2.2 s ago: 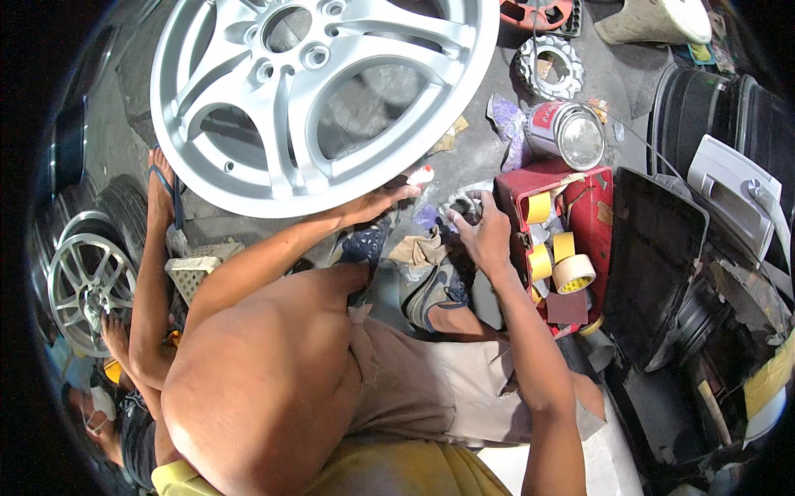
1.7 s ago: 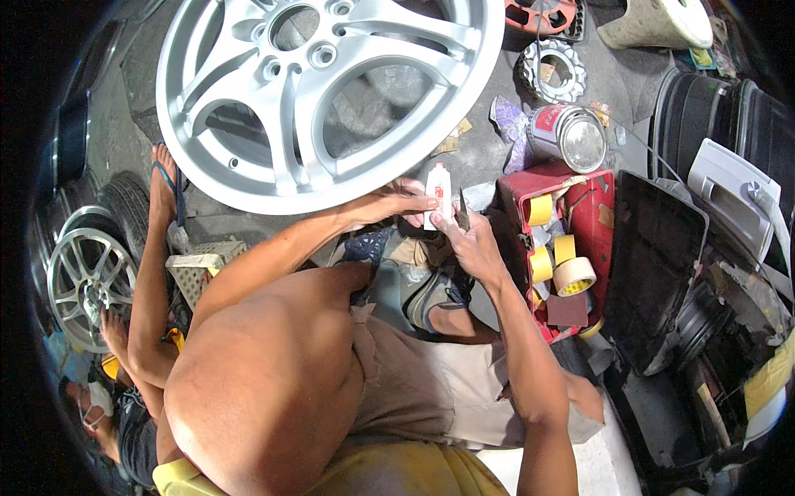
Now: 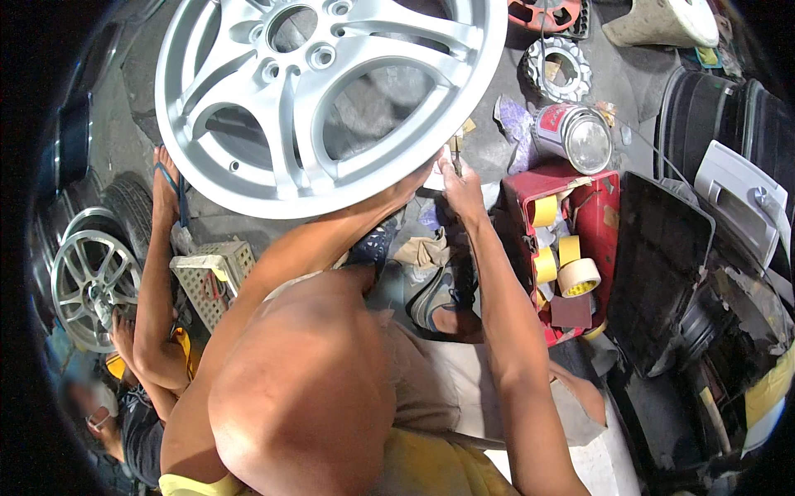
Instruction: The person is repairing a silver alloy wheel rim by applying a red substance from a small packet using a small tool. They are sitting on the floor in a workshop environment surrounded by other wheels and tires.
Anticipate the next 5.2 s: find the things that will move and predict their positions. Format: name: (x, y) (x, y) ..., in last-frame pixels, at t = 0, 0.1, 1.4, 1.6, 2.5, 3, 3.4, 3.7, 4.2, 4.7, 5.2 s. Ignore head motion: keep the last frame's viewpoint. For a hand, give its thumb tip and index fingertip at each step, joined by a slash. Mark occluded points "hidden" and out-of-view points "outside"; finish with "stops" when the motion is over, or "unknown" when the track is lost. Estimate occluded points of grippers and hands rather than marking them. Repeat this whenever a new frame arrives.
small white hardener tube: (439, 171) (439, 172) (432, 176) (415, 187) (425, 205) (438, 215) (500, 270) (579, 259) hidden hidden hidden
tan sandpaper scrap with putty: (461, 134) (461, 134) (461, 134) (461, 134) (461, 134) (461, 134) (461, 134) (448, 153) (495, 306) (480, 418) outside
small cutter knife: (457, 165) (457, 166) hidden hidden (487, 205) (483, 209) (559, 269) (621, 282) (577, 300) (581, 342) (542, 203)
left hand: (441, 151)/(438, 151) (440, 152)/(437, 152) (428, 159)/(422, 161) (419, 177)/(421, 171) (439, 218)/(441, 204) (448, 228)/(455, 205) (438, 162)/(431, 165) (450, 158)/(445, 165) (482, 227)/(479, 233) (488, 292)/(485, 273) outside
right hand: (444, 159)/(440, 161) (443, 158)/(440, 159) (485, 200)/(483, 201) (459, 214)/(477, 208) (453, 213)/(454, 210) (464, 210)/(462, 235) (532, 270)/(547, 286) (603, 273)/(607, 285) (534, 285)/(535, 277) (545, 313)/(541, 301) (490, 178)/(519, 189)

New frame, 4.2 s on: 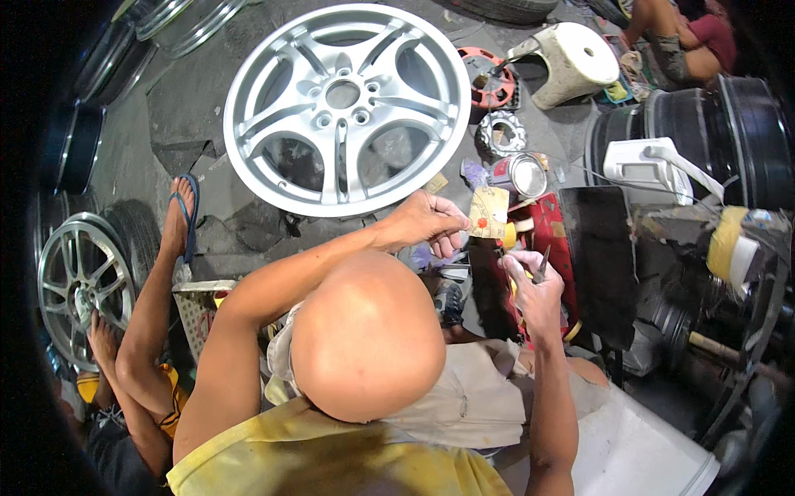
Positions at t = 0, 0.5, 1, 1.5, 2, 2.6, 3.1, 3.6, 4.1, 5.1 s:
tan sandpaper scrap with putty: (488, 212) (501, 254) (389, 65) (391, 58) (379, 71) (399, 106) (406, 111) (409, 111) (415, 105) (407, 111)
small cutter knife: (543, 264) (553, 274) (502, 205) (492, 99) (445, 230) (470, 175) (488, 184) (484, 185) (479, 163) (493, 181)
left hand: (467, 223)/(464, 231) (481, 234)/(476, 237) (373, 70)/(383, 73) (374, 78)/(381, 83) (377, 82)/(386, 85) (405, 125)/(413, 127) (406, 151)/(418, 143) (406, 154)/(421, 145) (418, 142)/(417, 141) (415, 162)/(418, 165)
right hand: (510, 260)/(509, 258) (521, 255)/(516, 254) (467, 192)/(486, 202) (464, 94)/(488, 108) (416, 226)/(439, 237) (477, 184)/(477, 175) (481, 182)/(476, 164) (475, 181)/(470, 166) (482, 173)/(481, 174) (477, 179)/(484, 176)

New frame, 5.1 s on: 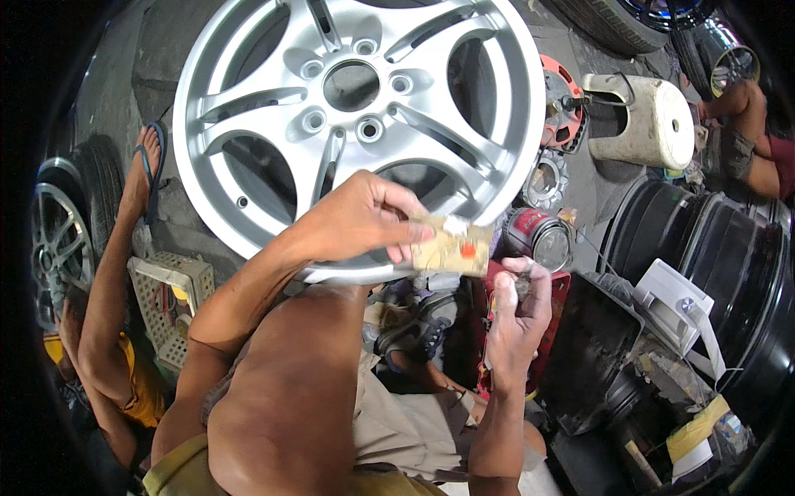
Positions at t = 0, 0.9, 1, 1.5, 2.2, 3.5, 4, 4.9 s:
tan sandpaper scrap with putty: (451, 244) (455, 206) (456, 206) (455, 218) (459, 227) (453, 219) stops
small cutter knife: (519, 285) (468, 262) (467, 263) (465, 266) (456, 268) (490, 253) (466, 262) (462, 263)
left hand: (430, 235)/(432, 232) (430, 208)/(433, 206) (430, 209)/(433, 207) (430, 218)/(433, 209) (429, 228)/(434, 215) (429, 218)/(434, 213) stops
right hand: (502, 274)/(510, 272) (467, 276)/(472, 257) (467, 277)/(472, 257) (470, 280)/(471, 261) (468, 280)/(465, 269) (491, 275)/(500, 252) (475, 284)/(483, 266) (468, 286)/(472, 265)

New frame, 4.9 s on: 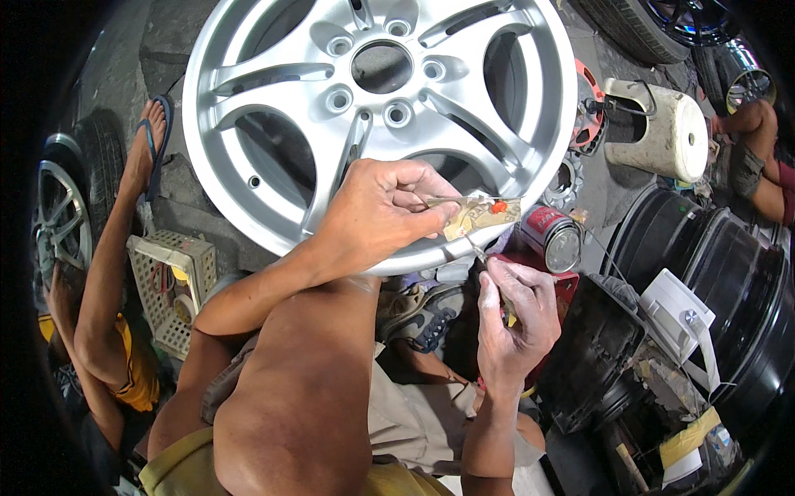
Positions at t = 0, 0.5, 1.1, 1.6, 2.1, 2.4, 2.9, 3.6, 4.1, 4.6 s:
tan sandpaper scrap with putty: (481, 215) (481, 214) (487, 224) (484, 209) (480, 209) (482, 214) (483, 215) (489, 221) (482, 206) (468, 171)
left hand: (451, 212)/(458, 203) (456, 212)/(456, 205) (451, 221)/(459, 210) (458, 209)/(460, 202) (452, 207)/(456, 194) (452, 211)/(456, 199) (450, 214)/(456, 200) (453, 219)/(458, 206) (455, 206)/(457, 198) (438, 173)/(440, 166)

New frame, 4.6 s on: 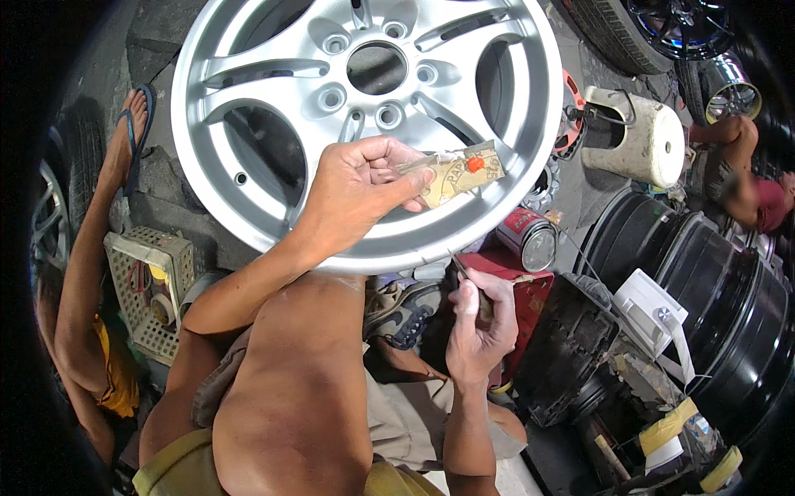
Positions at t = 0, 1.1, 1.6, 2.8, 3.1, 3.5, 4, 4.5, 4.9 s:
tan sandpaper scrap with putty: (456, 174) (470, 214) (467, 215) (466, 205) (466, 209) (470, 218) stops
small cutter knife: (462, 272) (458, 260) (461, 261) (464, 260) (493, 256) (497, 249) (464, 259) (459, 258) (468, 257)
left hand: (427, 175)/(429, 168) (438, 217)/(441, 203) (437, 217)/(440, 203) (444, 209)/(444, 204) (442, 209)/(443, 203) (443, 216)/(447, 208) (439, 217)/(442, 205) stops
right hand: (466, 284)/(472, 274) (460, 281)/(472, 261) (463, 281)/(474, 262) (462, 287)/(474, 268) (487, 283)/(501, 266) (491, 273)/(505, 255) (467, 287)/(479, 268) (463, 288)/(474, 266) (468, 284)/(479, 264)

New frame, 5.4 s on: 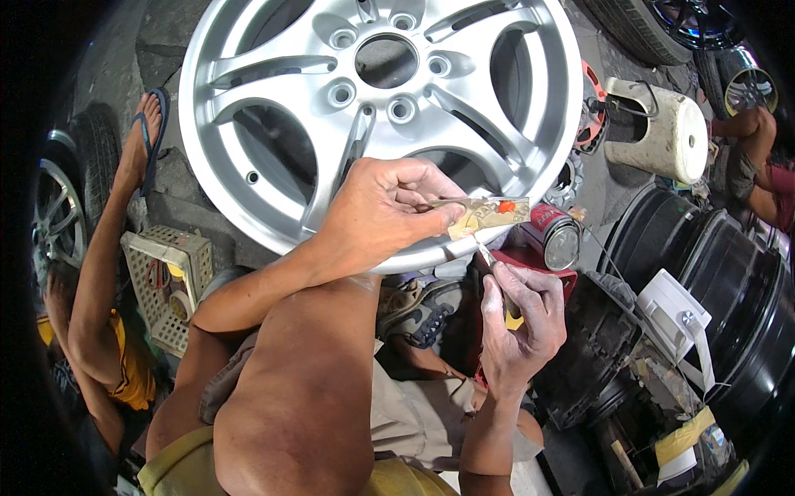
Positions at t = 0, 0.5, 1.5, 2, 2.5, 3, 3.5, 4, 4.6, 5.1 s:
tan sandpaper scrap with putty: (487, 215) (491, 217) (486, 204) (480, 191) (488, 211) (484, 199) (475, 186) (476, 190) stops
small cutter knife: (488, 258) (513, 299) (484, 258) (496, 263) (492, 267) (502, 267) (505, 269) (502, 267) (514, 264) (529, 242)
left hand: (454, 217)/(458, 204) (456, 219)/(462, 204) (461, 207)/(464, 199) (453, 198)/(454, 189) (456, 210)/(460, 199) (452, 198)/(455, 186) (446, 188)/(446, 176) (447, 193)/(447, 180) stops
right hand: (489, 287)/(501, 266) (494, 284)/(505, 269) (477, 285)/(490, 267) (500, 282)/(501, 274) (493, 292)/(509, 274) (502, 288)/(517, 273) (503, 282)/(516, 270) (502, 281)/(513, 270) (511, 279)/(524, 268) (527, 261)/(541, 250)

